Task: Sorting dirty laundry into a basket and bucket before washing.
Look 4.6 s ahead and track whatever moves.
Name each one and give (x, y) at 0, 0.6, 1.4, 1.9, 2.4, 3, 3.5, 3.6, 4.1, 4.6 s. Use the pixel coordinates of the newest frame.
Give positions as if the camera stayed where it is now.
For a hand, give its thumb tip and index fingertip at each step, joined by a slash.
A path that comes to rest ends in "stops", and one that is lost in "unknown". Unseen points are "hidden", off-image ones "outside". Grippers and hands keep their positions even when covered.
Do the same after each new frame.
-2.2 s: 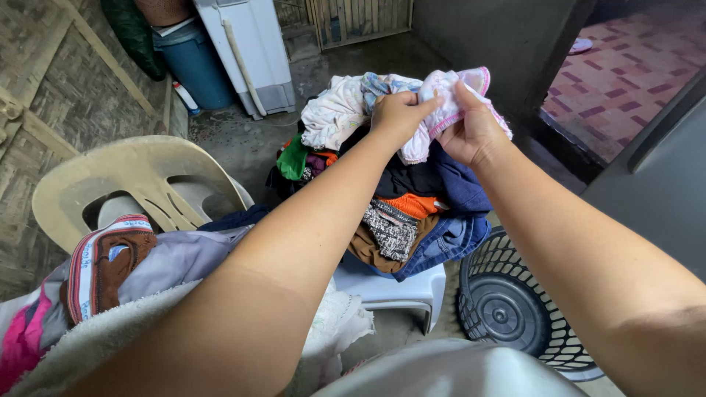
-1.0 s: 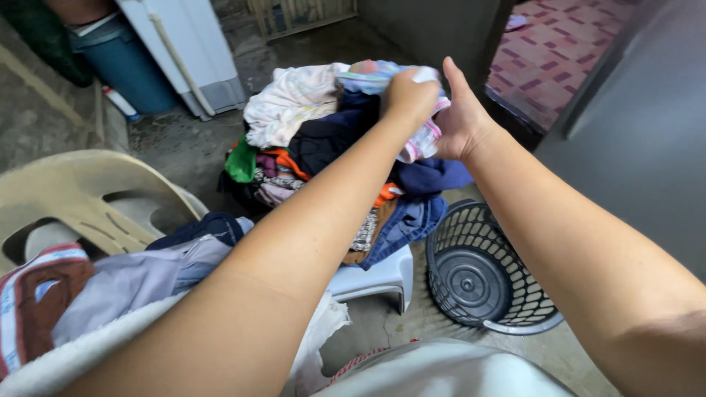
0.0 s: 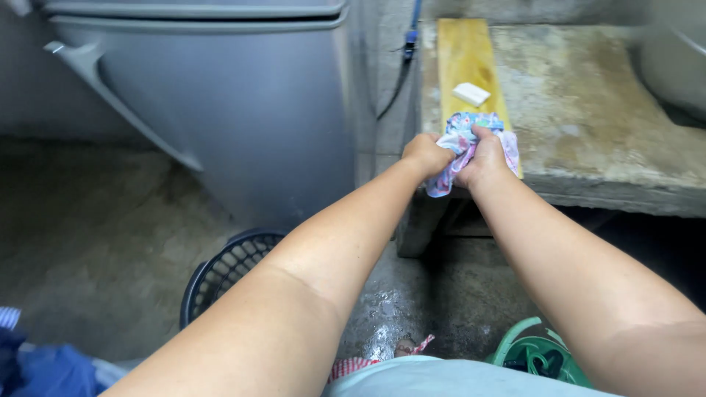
pink and blue pastel underwear bundle: (469, 146) (522, 132) hidden hidden hidden hidden hidden hidden hidden hidden
navy blue sweatshirt-like garment: (123, 320) (123, 320) (123, 320) (123, 320) outside (154, 298) (304, 208) (315, 219) (323, 311) (323, 311)
white printed garment: outside outside outside outside outside outside (143, 240) (173, 244) (269, 250) (331, 291)
left hand: (454, 156)/(447, 146) (491, 135)/(466, 105) (41, 366)/outside outside outside outside (48, 280)/(21, 275) (92, 268)/(67, 261) (201, 279)/(170, 267) outside
right hand: (472, 123)/(448, 125) (487, 126)/(486, 131) (128, 290)/(122, 255) outside outside (52, 352)/(75, 292) (269, 214)/(285, 183) (272, 232)/(278, 198) (236, 260)/(225, 240) (65, 387)/(59, 349)

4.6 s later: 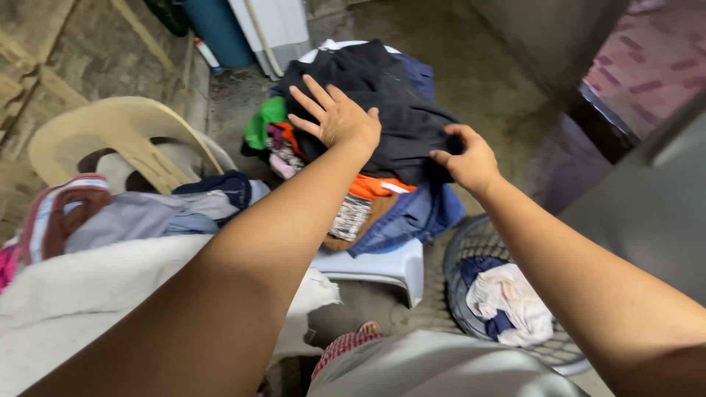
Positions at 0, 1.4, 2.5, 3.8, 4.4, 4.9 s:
large black garment: (386, 110) outside outside hidden hidden hidden
small green sock: hidden (493, 161) hidden (471, 234) stops
left hand: (371, 113)/(324, 86) (516, 166)/(519, 120) outside (653, 275)/(657, 244) (446, 189)/(450, 167) (463, 201)/(464, 181)
right hand: (436, 157)/(451, 136) (696, 161)/outside outside (689, 255)/(703, 245) (458, 190)/(458, 178) (476, 200)/(478, 197)

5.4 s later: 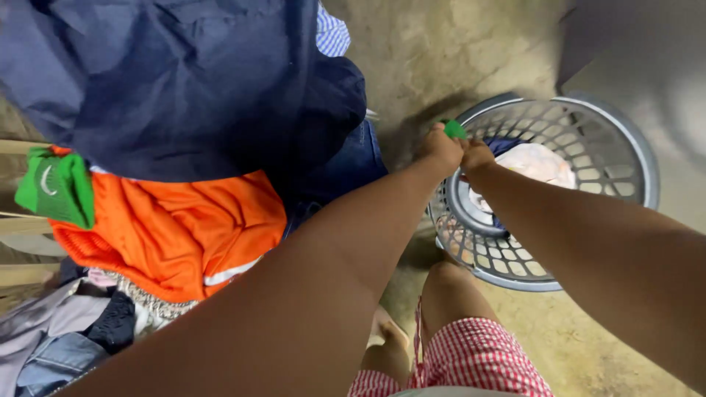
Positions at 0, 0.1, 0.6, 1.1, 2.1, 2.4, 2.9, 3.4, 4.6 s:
small green sock: (453, 130) (458, 118) (471, 113) (502, 53) hidden outside outside hidden hidden
green socks with white logo: (55, 185) (55, 185) (55, 185) (55, 185) hidden outside outside outside hidden
navy garment with blue checked cloth: (188, 88) (188, 88) (188, 88) (188, 88) (188, 88) (188, 88) (188, 88) (188, 88) outside
left hand: (453, 144)/(439, 127) (462, 137)/(448, 123) (480, 125)/(470, 130) (504, 90)/(502, 73) unknown
right hand: (463, 175)/(450, 157) (464, 169)/(453, 148) (461, 147)/(457, 135) (489, 71)/(486, 77) (416, 10)/outside outside outside outside (398, 89)/(425, 45)

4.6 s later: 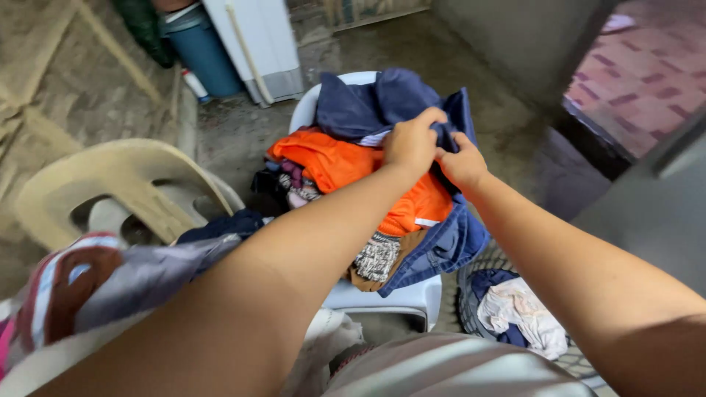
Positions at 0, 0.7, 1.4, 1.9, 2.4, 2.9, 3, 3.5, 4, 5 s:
navy garment with blue checked cloth: (392, 105) (577, 253) (572, 271) (508, 321) stops
orange shorts: (347, 171) (347, 171) (347, 171) (347, 171) (346, 159) (480, 159) (509, 166) (579, 254) (555, 324) (555, 324)
black underwear with striped waistband: hidden hidden hidden hidden hidden (503, 154) (544, 164) (600, 199) (690, 244) outside
left hand: (433, 132)/(442, 123) (570, 211)/(554, 175) (607, 195)/(603, 191) (442, 178)/(434, 155) (348, 179)/(326, 145) (441, 128)/(439, 119) (481, 130)/(485, 126) (594, 166)/(584, 167) (705, 156)/outside outside
right hand: (430, 150)/(443, 137) (665, 197)/(638, 182) (665, 234)/(667, 230) (496, 176)/(500, 162) (368, 176)/(364, 161) (565, 122)/(531, 119) (597, 134)/(555, 128) (629, 202)/(620, 194) (627, 245)/(611, 245) outside

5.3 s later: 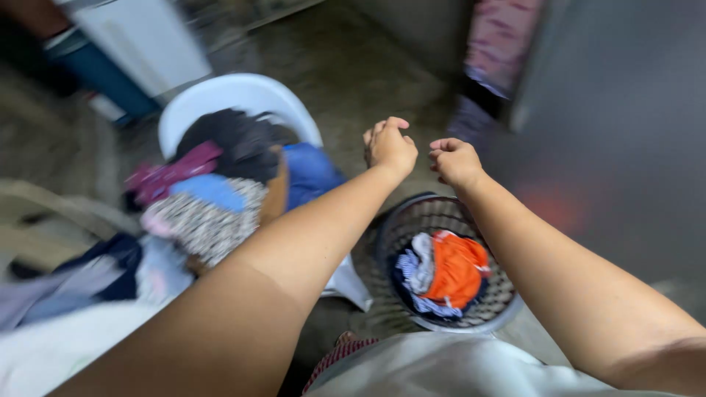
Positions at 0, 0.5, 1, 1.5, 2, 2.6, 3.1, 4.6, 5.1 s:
small green sock: (590, 355) (590, 355) (590, 355) (590, 355) (590, 355) (590, 355) (684, 372) hidden hidden
maroon and light blue underwear bundle: (190, 180) (190, 180) (258, 136) (653, 139) outside hidden hidden hidden hidden
left hand: (409, 141)/(406, 127) (253, 181)/(230, 157) (269, 91)/(261, 90) (653, 102)/(632, 107) outside (642, 377)/(645, 360) (642, 362)/(640, 349) (488, 129)/(492, 108) (333, 109)/(312, 93)
right hand: (432, 155)/(431, 150) (273, 173)/(270, 165) (308, 162)/(317, 133) (594, 155)/(656, 146) outside (622, 378)/(634, 384) (642, 366)/(638, 368) (520, 115)/(519, 108) (380, 91)/(375, 86)

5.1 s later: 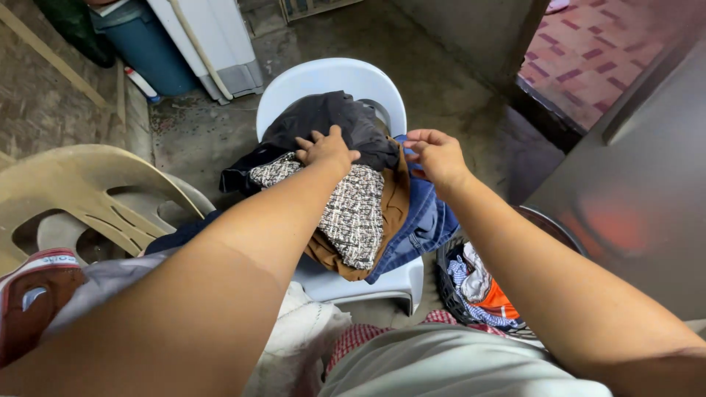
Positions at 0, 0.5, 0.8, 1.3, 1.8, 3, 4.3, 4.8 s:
dark gray T-shirt with white lettering: (331, 124) (343, 86) (424, 125) (478, 188) (438, 259) stops
black and white tweed garment: (347, 210) (347, 210) (347, 210) (347, 210) (347, 210) (605, 160) (459, 274) (459, 274)
pink and tan garment bundle: hidden (235, 193) (235, 193) (235, 193) (235, 193) (235, 193) (358, 127) (416, 131)
left hand: (357, 153)/(334, 130) (466, 74)/(453, 70) (300, 128)/(276, 109) (396, 152)/(380, 127) (330, 144)/(290, 119) (447, 155)/(441, 125) (300, 49)/(308, 57) (391, 55)/(387, 58)
right hand: (417, 145)/(411, 138) (456, 71)/(421, 82) (493, 97)/(476, 92) (509, 151)/(519, 165) (381, 151)/(384, 147) (570, 168)/(625, 160) (419, 126)/(408, 133) (462, 136)/(439, 142)

